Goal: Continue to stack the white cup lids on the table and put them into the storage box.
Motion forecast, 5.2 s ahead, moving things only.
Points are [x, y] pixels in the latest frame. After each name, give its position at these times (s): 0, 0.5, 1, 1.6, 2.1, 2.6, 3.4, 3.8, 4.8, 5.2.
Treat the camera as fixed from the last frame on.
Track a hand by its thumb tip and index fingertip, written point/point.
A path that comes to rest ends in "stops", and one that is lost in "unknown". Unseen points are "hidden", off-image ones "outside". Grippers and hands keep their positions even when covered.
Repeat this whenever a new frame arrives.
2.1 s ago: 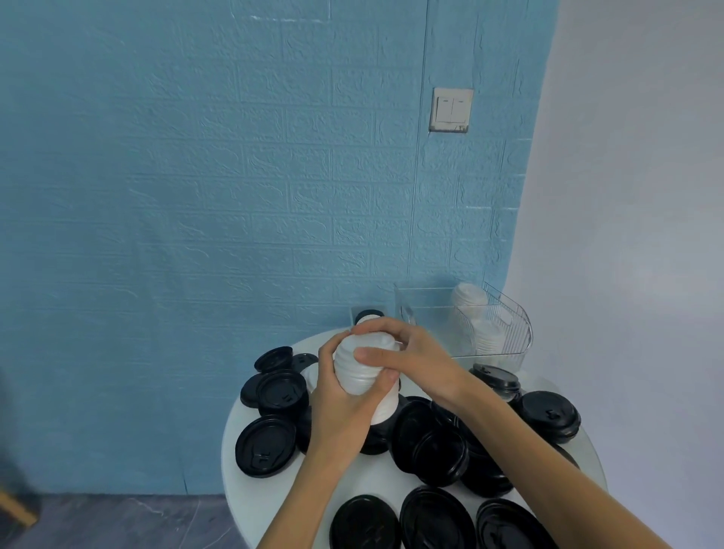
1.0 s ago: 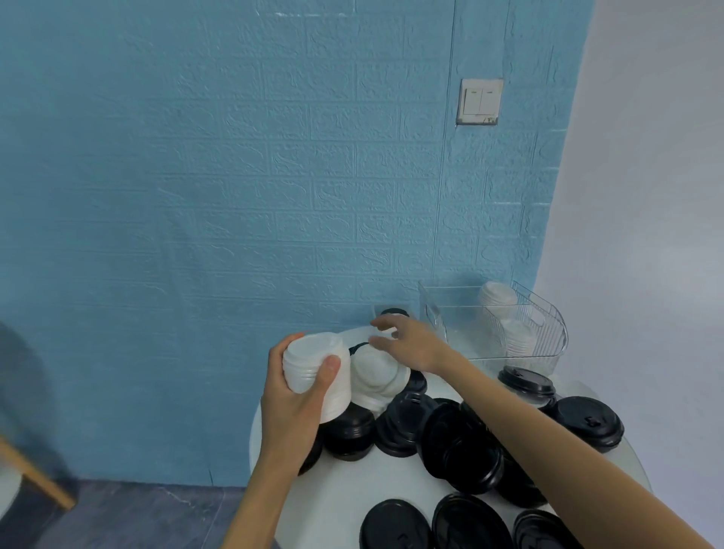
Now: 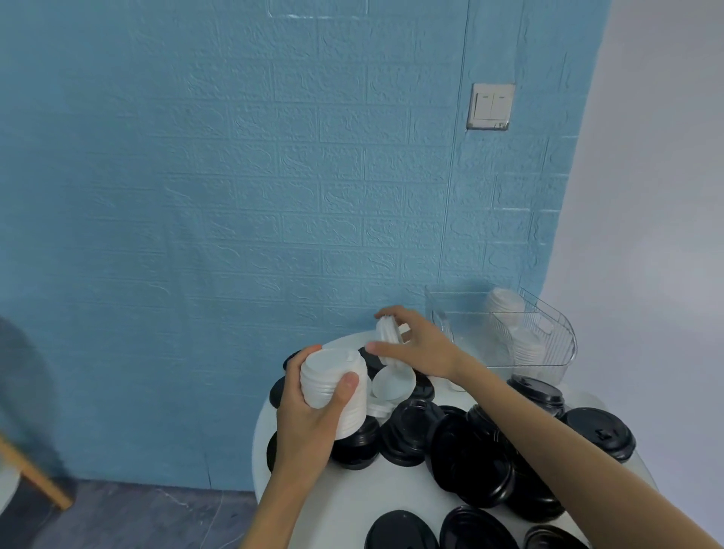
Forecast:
tall stack of white cup lids: [335, 389] [389, 393] [388, 384] [383, 385] [349, 391] [347, 390] [365, 386] [378, 377] [390, 370] [392, 380]
short stack of white cup lids: [389, 336] [397, 318] [389, 339] hidden hidden hidden hidden hidden hidden hidden
short stack of white cup lids: [391, 386] [391, 386] [391, 386] [391, 386] [391, 386] [392, 383] [412, 328] [434, 312] hidden hidden
left hand: [353, 379]/[324, 347] [414, 383]/[383, 343] [414, 366]/[371, 337] [401, 367]/[369, 328] [356, 376]/[333, 342] [356, 378]/[333, 343] [376, 374]/[353, 340] [390, 364]/[364, 330] [405, 355]/[363, 308] [401, 356]/[380, 326]
right hand: [366, 346]/[373, 318] [396, 301]/[395, 292] [387, 334]/[376, 318] [386, 344]/[364, 341] [389, 355]/[392, 328] [402, 405]/[373, 371] [387, 347]/[386, 319] [406, 308]/[392, 294] [392, 323]/[380, 318] [401, 338]/[379, 328]

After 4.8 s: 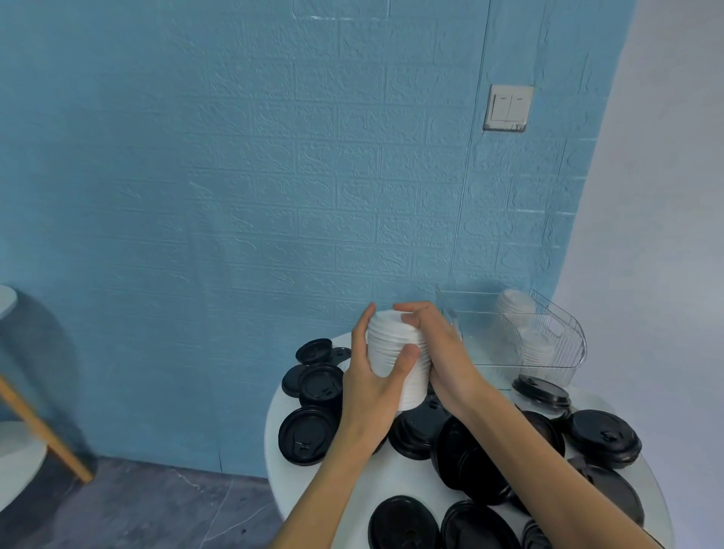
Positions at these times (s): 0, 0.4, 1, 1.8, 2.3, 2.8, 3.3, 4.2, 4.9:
tall stack of white cup lids: [398, 361] [400, 371] [410, 382] [363, 378] [370, 381] [385, 387] [396, 392] [421, 356] [543, 267]
short stack of white cup lids: hidden hidden hidden hidden hidden [412, 344] [410, 345] [420, 321] hidden
left hand: [414, 347]/[375, 301] [409, 347]/[390, 319] [428, 368]/[397, 331] [367, 365]/[342, 338] [376, 369]/[350, 338] [395, 377]/[367, 341] [409, 381]/[382, 344] [435, 347]/[405, 304] [553, 251]/[534, 232]
right hand: [402, 317]/[391, 312] [411, 332]/[390, 322] [424, 340]/[402, 327] [417, 355]/[407, 347] [389, 404]/[394, 404] [422, 344]/[424, 354] [398, 326]/[394, 335] [429, 313]/[413, 315] [562, 232]/[549, 238]

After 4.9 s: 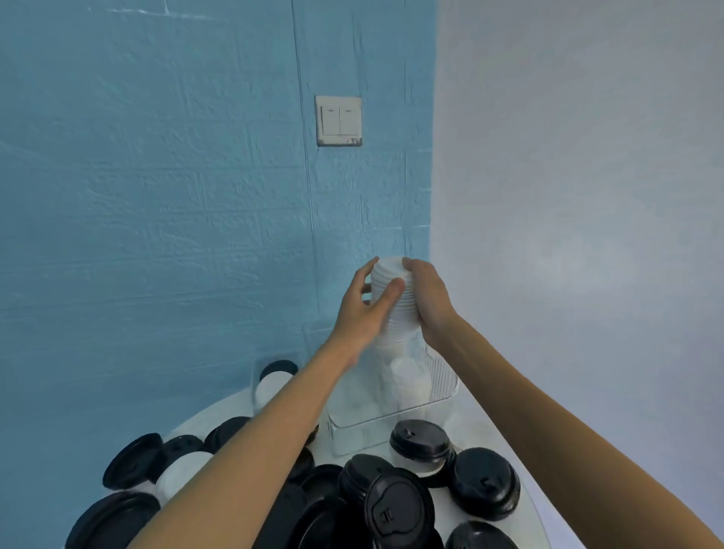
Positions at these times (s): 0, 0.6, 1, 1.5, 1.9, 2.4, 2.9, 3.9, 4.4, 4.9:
tall stack of white cup lids: [395, 297] [393, 296] [385, 304] [392, 309] [393, 308] [387, 305] [381, 305] [387, 309] stops
left hand: [399, 279]/[381, 258] [399, 285]/[388, 271] [384, 286]/[377, 278] [395, 304]/[386, 286] [396, 304]/[388, 286] [387, 289]/[378, 279] [378, 285]/[368, 274] [386, 287]/[370, 275] [391, 288]/[376, 277] [321, 254]/[313, 245]
right hand: [404, 257]/[397, 262] [403, 272]/[394, 279] [391, 269]/[388, 279] [399, 291]/[392, 293] [400, 290]/[395, 288] [400, 278]/[397, 291] [388, 279]/[391, 283] [394, 278]/[398, 276] [406, 279]/[409, 281] [373, 240]/[373, 240]

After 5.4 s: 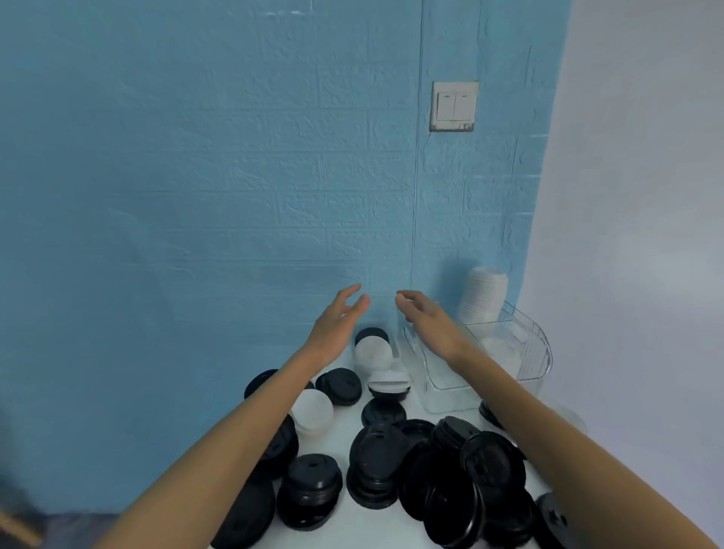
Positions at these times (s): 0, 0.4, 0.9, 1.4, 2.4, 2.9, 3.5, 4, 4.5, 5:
short stack of white cup lids: [311, 410] [311, 410] [316, 414] [325, 410] [353, 396] [352, 397] [344, 391] [350, 397] [355, 396] [348, 389]
a few nested white cup lids: [389, 381] [389, 381] [382, 379] [375, 376] [365, 370] [378, 367] [387, 367] [375, 355] [366, 358] [369, 363]
left hand: [366, 292]/[362, 282] [339, 368]/[335, 352] [325, 446]/[328, 381] [337, 443]/[329, 390] [370, 417]/[352, 372] [374, 413]/[348, 360] [365, 407]/[336, 354] [374, 410]/[347, 359] [385, 412]/[365, 381] [378, 406]/[351, 371]
right hand: [397, 295]/[394, 293] [356, 359]/[357, 353] [363, 384]/[374, 368] [358, 384]/[371, 366] [346, 390]/[353, 354] [357, 392]/[366, 351] [375, 399]/[370, 339] [348, 379]/[365, 329] [339, 370]/[362, 326] [350, 380]/[364, 344]

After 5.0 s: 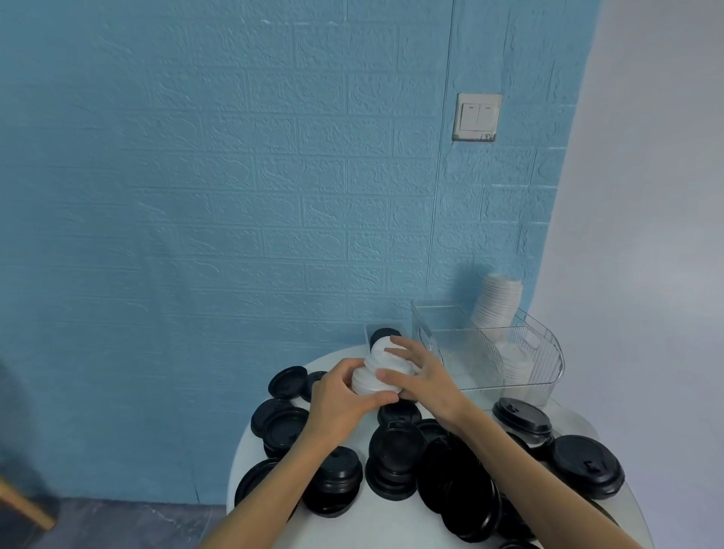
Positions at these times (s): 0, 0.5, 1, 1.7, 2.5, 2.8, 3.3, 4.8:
short stack of white cup lids: [373, 383] [377, 380] [368, 376] [279, 379] [282, 381] [326, 367] [352, 368] [512, 317]
white cup lid: hidden hidden hidden [334, 413] [344, 367] [343, 335] [351, 361] hidden
left hand: [401, 400]/[373, 366] [405, 405]/[368, 348] [400, 409]/[363, 341] [307, 395]/[282, 360] [312, 399]/[286, 361] [359, 385]/[329, 340] [387, 392]/[355, 346] [540, 333]/[504, 300]
right hand: [375, 375]/[386, 341] [370, 392]/[370, 360] [362, 376]/[368, 341] [345, 400]/[329, 376] [335, 390]/[326, 345] [337, 352]/[346, 318] [347, 359]/[342, 353] [513, 314]/[518, 316]

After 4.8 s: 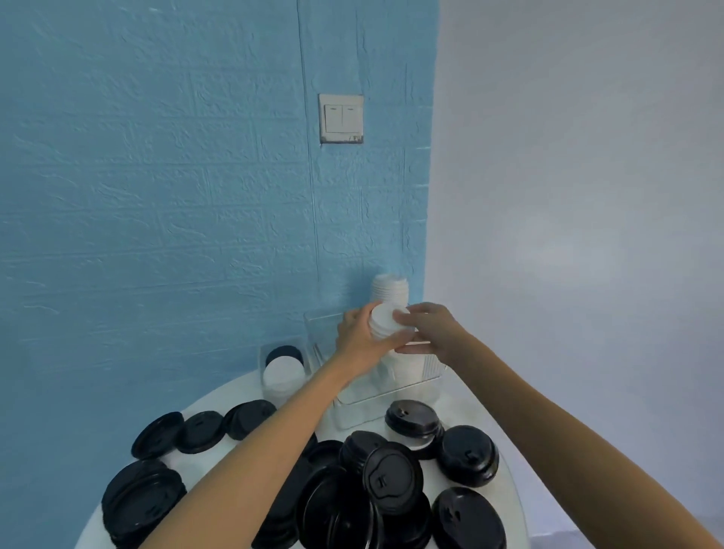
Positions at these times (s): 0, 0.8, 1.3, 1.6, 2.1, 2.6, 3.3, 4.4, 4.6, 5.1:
short stack of white cup lids: [389, 321] [404, 339] [403, 342] [403, 342] [400, 344] [396, 347] [396, 347] hidden hidden hidden
small stack of white cup lids: [284, 376] [284, 376] [284, 376] [284, 376] [288, 372] [292, 369] [276, 345] [405, 335] [405, 339] [402, 342]
left hand: [416, 334]/[386, 303] [426, 354]/[397, 331] [427, 360]/[389, 343] [423, 360]/[386, 340] [325, 308]/[322, 306] [304, 369]/[298, 355] [292, 332]/[282, 324] [403, 339]/[395, 321] [398, 335]/[391, 325] [395, 338]/[386, 334]
right hand: [392, 316]/[400, 317] [417, 345]/[416, 350] [409, 348]/[408, 351] [408, 343]/[413, 336] [372, 307]/[377, 301] [291, 347]/[293, 338] [286, 355]/[293, 322] [391, 350]/[411, 332] stops

